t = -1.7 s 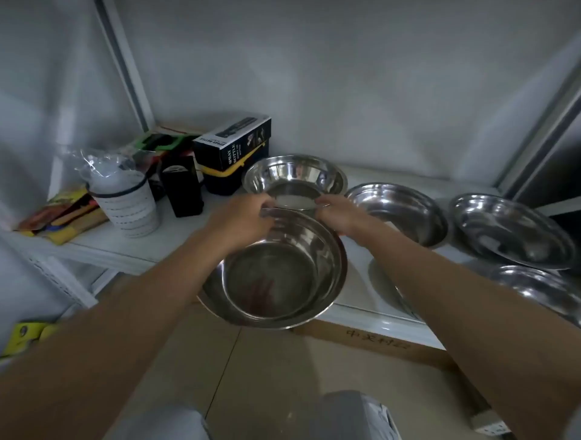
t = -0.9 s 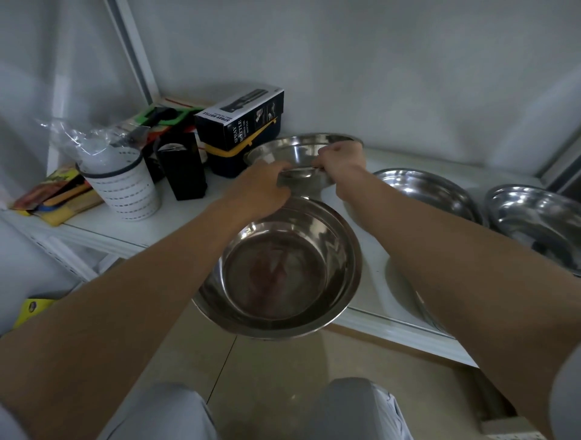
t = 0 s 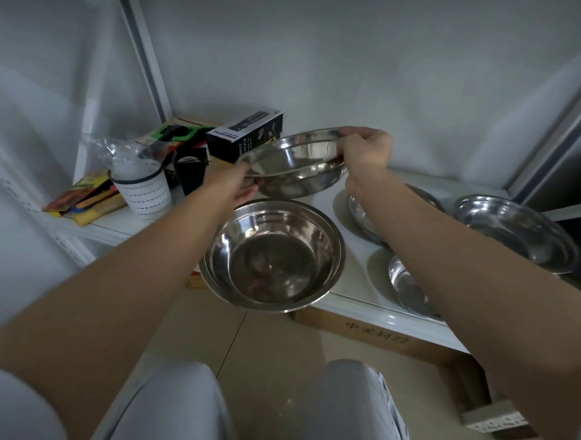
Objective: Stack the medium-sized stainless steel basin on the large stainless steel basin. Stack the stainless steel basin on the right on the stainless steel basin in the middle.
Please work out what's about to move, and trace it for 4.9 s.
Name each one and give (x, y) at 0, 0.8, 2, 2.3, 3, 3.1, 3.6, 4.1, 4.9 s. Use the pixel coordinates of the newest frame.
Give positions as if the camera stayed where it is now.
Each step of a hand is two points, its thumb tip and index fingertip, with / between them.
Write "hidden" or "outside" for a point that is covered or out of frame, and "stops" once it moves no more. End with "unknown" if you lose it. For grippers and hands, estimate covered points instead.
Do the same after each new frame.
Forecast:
medium stainless steel basin: (293, 164) (271, 228) (284, 248) stops
shallow steel basin with white sticker: (392, 214) (392, 214) (392, 214) (392, 214) (392, 214) (392, 214) (408, 216) (392, 233) hidden
shallow plain steel basin: (515, 232) (515, 232) (515, 232) (515, 232) (509, 231) (509, 232) (473, 175) (403, 205) (392, 212)
left hand: (253, 166)/(253, 172) (210, 246)/(214, 233) (334, 209)/(326, 195) (404, 218)/(397, 202) (411, 222)/(406, 206) (411, 221)/(407, 206) (406, 208)/(406, 183) (371, 225)/(373, 204) (379, 228)/(380, 209)
right hand: (345, 150)/(339, 133) (329, 217)/(335, 219) (393, 209)/(397, 201) (480, 216)/(475, 214) (480, 245)/(477, 234) (486, 243)/(477, 234) (478, 198)/(460, 187) (411, 226)/(398, 217) (434, 215)/(435, 204)

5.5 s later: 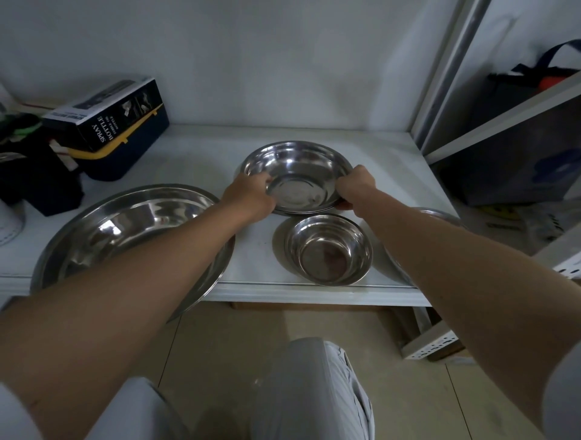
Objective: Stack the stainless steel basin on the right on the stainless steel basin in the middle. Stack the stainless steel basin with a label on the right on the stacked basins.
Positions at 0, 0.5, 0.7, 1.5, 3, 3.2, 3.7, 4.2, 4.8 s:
shallow steel basin with white sticker: hidden (273, 169) (238, 162) hidden hidden hidden hidden hidden hidden
shallow plain steel basin: (296, 177) (266, 128) (216, 116) (115, 252) (137, 270) stops
steel basin with red label: (425, 238) (425, 238) (425, 238) (425, 238) (425, 238) (425, 238) (435, 253) (438, 230) (254, 162)
left hand: (271, 195)/(269, 176) (233, 141)/(221, 121) (156, 125)/(153, 112) (55, 272)/(36, 269) (277, 218)/(275, 196) (319, 239)/(321, 218) (370, 237)/(372, 220) (390, 225)/(387, 202) (204, 153)/(208, 145)
right hand: (339, 185)/(343, 179) (325, 133)/(322, 130) (287, 114)/(284, 111) (208, 222)/(206, 219) (341, 199)/(335, 167) (384, 219)/(380, 192) (442, 244)/(449, 222) (470, 212)/(461, 203) (310, 134)/(298, 100)

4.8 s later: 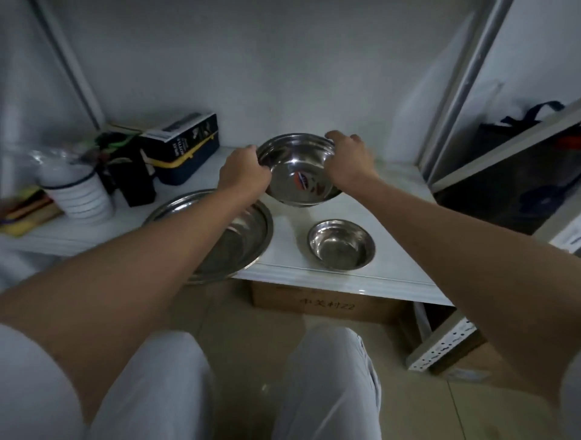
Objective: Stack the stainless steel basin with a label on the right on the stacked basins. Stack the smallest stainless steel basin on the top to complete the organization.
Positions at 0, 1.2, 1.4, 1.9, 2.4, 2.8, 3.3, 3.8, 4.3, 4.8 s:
steel basin with red label: (299, 170) (206, 233) (209, 238) stops
smallest steel basin: (340, 245) (340, 245) (340, 245) (340, 245) (340, 244) (340, 231) (299, 171) (188, 174) (200, 223) (208, 234)
left hand: (263, 164)/(263, 160) (188, 215)/(189, 214) (212, 191)/(207, 175) (314, 194)/(309, 173) (325, 241)/(322, 236) (318, 231)/(316, 229) (273, 170)/(278, 163) (159, 174)/(163, 177) (170, 223)/(172, 228) (179, 230)/(179, 236)
right hand: (334, 157)/(327, 134) (229, 206)/(224, 202) (246, 186)/(240, 167) (360, 178)/(355, 155) (361, 234)/(359, 222) (358, 230)/(353, 228) (319, 163)/(312, 136) (207, 168)/(199, 142) (211, 212)/(205, 197) (218, 225)/(215, 211)

